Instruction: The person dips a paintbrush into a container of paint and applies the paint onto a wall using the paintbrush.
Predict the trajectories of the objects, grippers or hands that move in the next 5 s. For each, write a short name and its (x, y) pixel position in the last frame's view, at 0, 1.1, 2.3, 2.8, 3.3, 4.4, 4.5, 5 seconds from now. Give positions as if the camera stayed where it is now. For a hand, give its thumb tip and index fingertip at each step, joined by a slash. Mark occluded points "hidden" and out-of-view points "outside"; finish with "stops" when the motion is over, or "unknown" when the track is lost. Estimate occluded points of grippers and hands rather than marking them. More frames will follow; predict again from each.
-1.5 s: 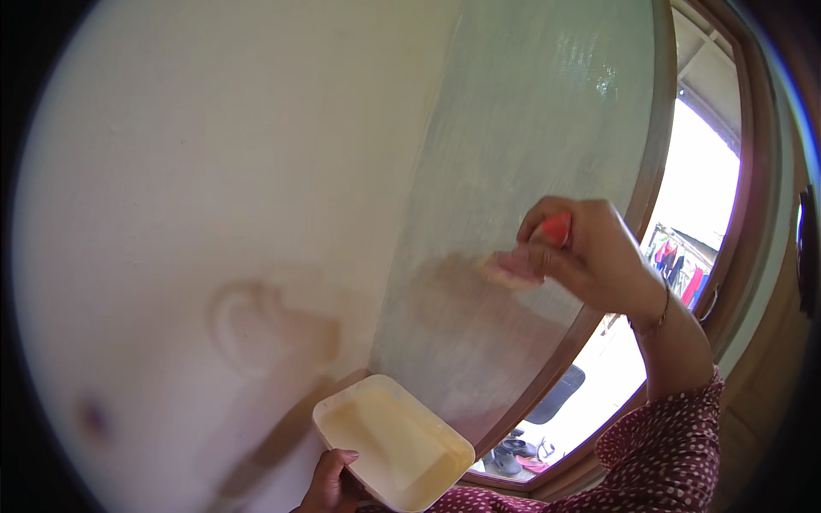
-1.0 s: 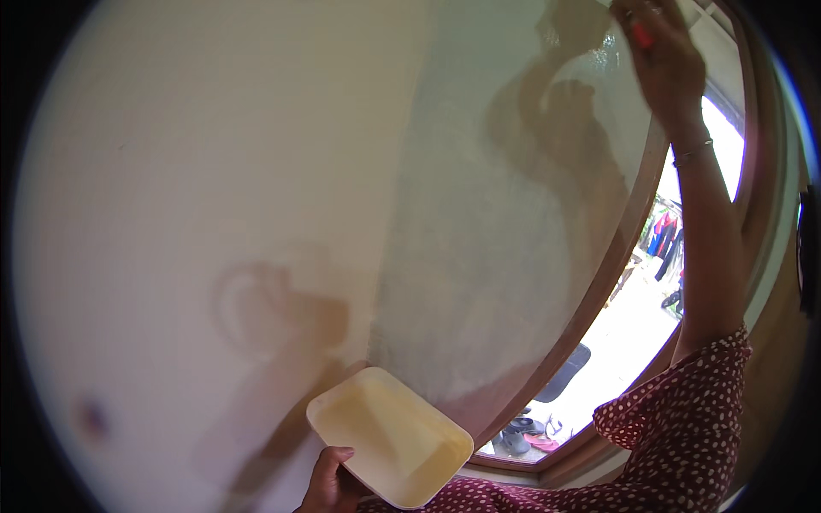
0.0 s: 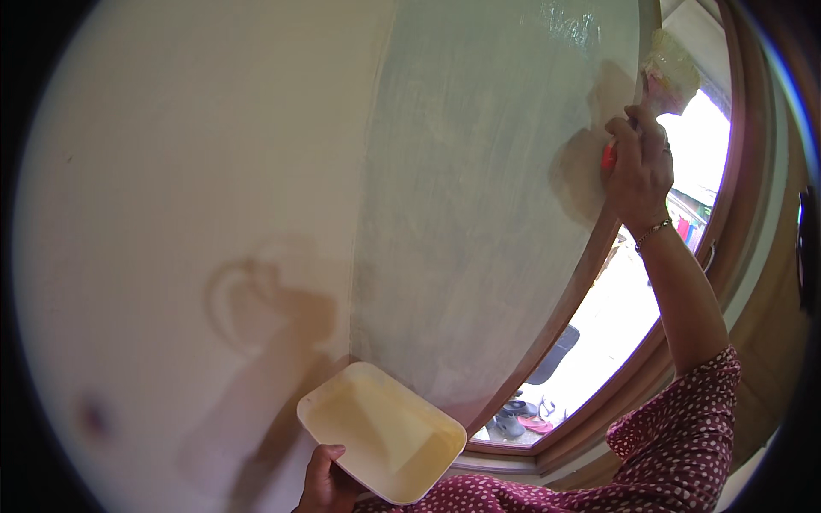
white rectangular paint container: (381, 432) (390, 427) (378, 478) (383, 479) (387, 490) (342, 485) stops
paintbrush with red-tipped handle: (654, 103) (554, 303) (531, 318) (579, 136) (471, 363) (409, 302) (414, 277) (461, 66)
left hand: (339, 445)/(354, 427) (342, 439)/(365, 407) (343, 505)/(346, 468) (347, 509)/(352, 471) outside/(353, 478) (300, 504)/(320, 474) (298, 503)/(319, 474) unknown
right hand: (620, 140)/(617, 121) (535, 365)/(527, 343) (538, 280)/(530, 280) (574, 132)/(579, 116) (465, 378)/(466, 362) (405, 311)/(401, 290) (408, 285)/(406, 264) (419, 157)/(420, 137)

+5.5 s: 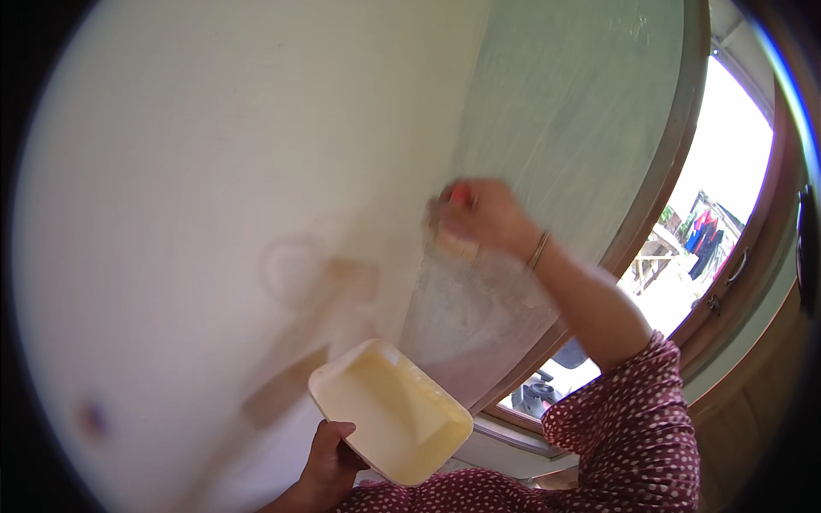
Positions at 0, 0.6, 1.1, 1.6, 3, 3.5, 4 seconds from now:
white rectangular paint container: (390, 412) (391, 414) (384, 413) (390, 409) (377, 390) stops
paintbrush with red-tipped handle: (457, 221) (508, 49) (438, 302) (554, 1) outside (485, 74) outside
left hand: (350, 423)/(373, 407) (352, 428)/(375, 412) (344, 428)/(364, 409) (353, 427)/(370, 408) (332, 399)/(358, 385) (338, 403)/(365, 397) (332, 396)/(358, 396)
right hand: (449, 209)/(452, 210) (516, 38)/(523, 52) (439, 303)/(441, 302) outside outside (509, 76)/(482, 73) (479, 6)/(478, 9)

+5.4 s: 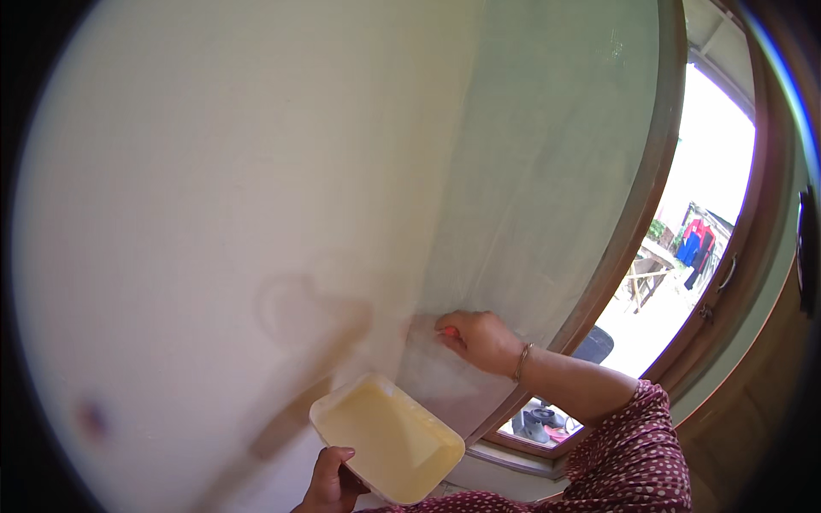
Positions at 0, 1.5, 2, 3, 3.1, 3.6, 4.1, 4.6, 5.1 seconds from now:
white rectangular paint container: (387, 439) (381, 439) (380, 442) (370, 441) (367, 441) (345, 445) (376, 451) (380, 448) (372, 450)
paintbrush with red-tipped handle: (439, 328) (608, 177) (468, 410) (451, 391) (438, 421) (517, 117) (428, 404) (489, 125) (418, 336)
left hand: (351, 449)/(369, 428) (343, 445)/(366, 427) (339, 448)/(362, 430) (330, 447)/(349, 429) (327, 447)/(346, 429) (302, 447)/(327, 431) (336, 462)/(354, 446) (343, 458)/(363, 443) (333, 461)/(352, 448)
right hand: (445, 339)/(444, 331) (617, 207)/(611, 192) (468, 429)/(459, 420) (448, 422)/(444, 413) (439, 429)/(436, 425) (513, 140)/(501, 130) (419, 421)/(418, 415) (477, 143)/(471, 134) (409, 369)/(404, 361)

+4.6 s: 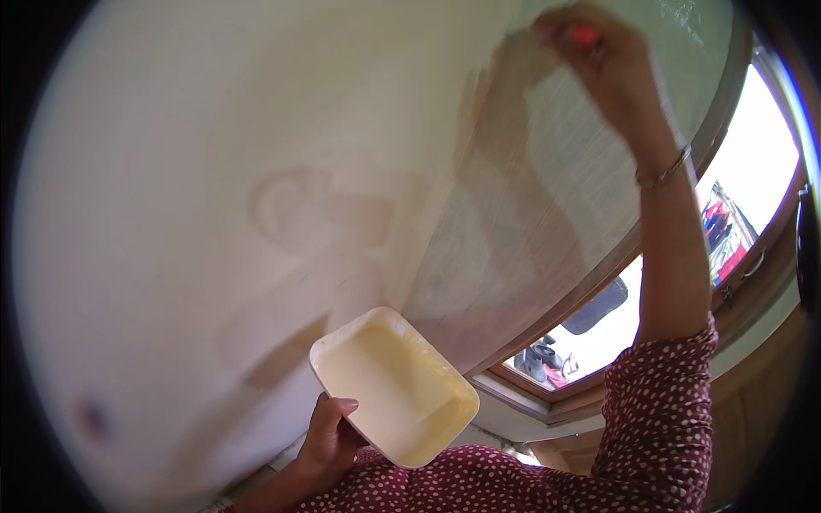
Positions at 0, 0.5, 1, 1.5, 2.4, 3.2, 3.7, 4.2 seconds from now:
white rectangular paint container: (394, 387) (385, 389) (384, 385) (385, 385) (387, 387) (378, 391) (377, 394) (377, 400)
paintbrush with red-tipped handle: (559, 36) (440, 260) (480, 201) (527, 168) (642, 149) (475, 387) (512, 448) (493, 439)
left hand: (354, 399)/(375, 379) (342, 403)/(363, 385) (344, 398)/(364, 384) (342, 397)/(365, 379) (340, 398)/(363, 375) (334, 396)/(352, 370) (325, 392)/(346, 368) (326, 397)/(348, 372)
right hand: (543, 52)/(536, 42) (427, 296)/(422, 286) (473, 200)/(473, 194) (505, 216)/(503, 198) (623, 197)/(619, 180) (470, 404)/(469, 399) (492, 453)/(496, 444) (459, 455)/(464, 439)

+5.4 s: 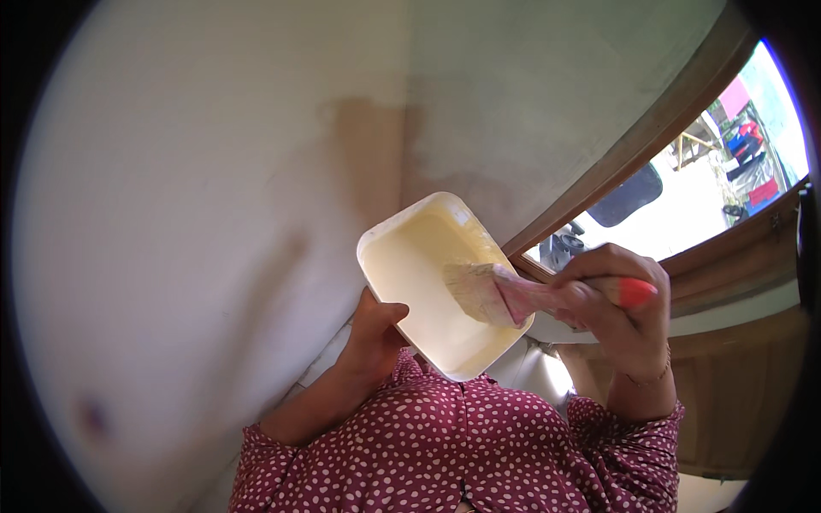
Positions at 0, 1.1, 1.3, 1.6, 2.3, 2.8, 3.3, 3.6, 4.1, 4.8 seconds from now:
white rectangular paint container: (444, 285) (444, 289) (446, 287) (437, 280) (425, 294) (417, 294) (417, 292) (420, 294) stops
paintbrush with red-tipped handle: (532, 296) (558, 247) (550, 261) (527, 261) (605, 168) (686, 83) (599, 153) (523, 232) (745, 69) (551, 187)
left hand: (404, 303)/(418, 264) (405, 318)/(410, 276) (401, 314)/(406, 275) (397, 312)/(403, 274) (385, 328)/(397, 287) (384, 326)/(384, 284) (381, 321)/(385, 282) (377, 323)/(384, 284) (384, 324)/(390, 280) (386, 324)/(389, 283)
right hand: (568, 292)/(566, 281) (606, 208)/(583, 229) (599, 232)/(572, 250) (578, 244)/(552, 253) (635, 179)/(624, 172) (701, 90)/(700, 74) (593, 210)/(594, 189) (523, 264)/(515, 248) (733, 100)/(734, 78) (557, 204)/(547, 196)

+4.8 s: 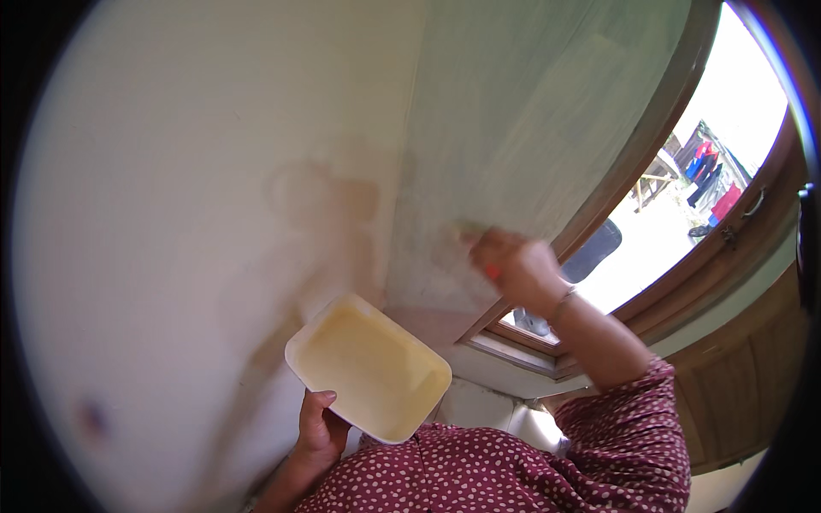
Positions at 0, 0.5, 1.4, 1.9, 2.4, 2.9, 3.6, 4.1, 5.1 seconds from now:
paintbrush with red-tipped handle: (480, 249) (472, 220) (448, 218) (417, 205) (408, 226) (396, 230) (401, 219) (426, 180) (462, 244)
left hand: (329, 393)/(335, 357) (331, 394)/(339, 360) (334, 395)/(346, 363) stops
right hand: (488, 264)/(477, 259) (472, 270)/(467, 249) (438, 264)/(434, 245) (418, 214)/(418, 211) (399, 270)/(398, 247) (397, 237)/(394, 236) (396, 263)/(393, 246) (434, 190)/(426, 183) (467, 265)/(458, 258)

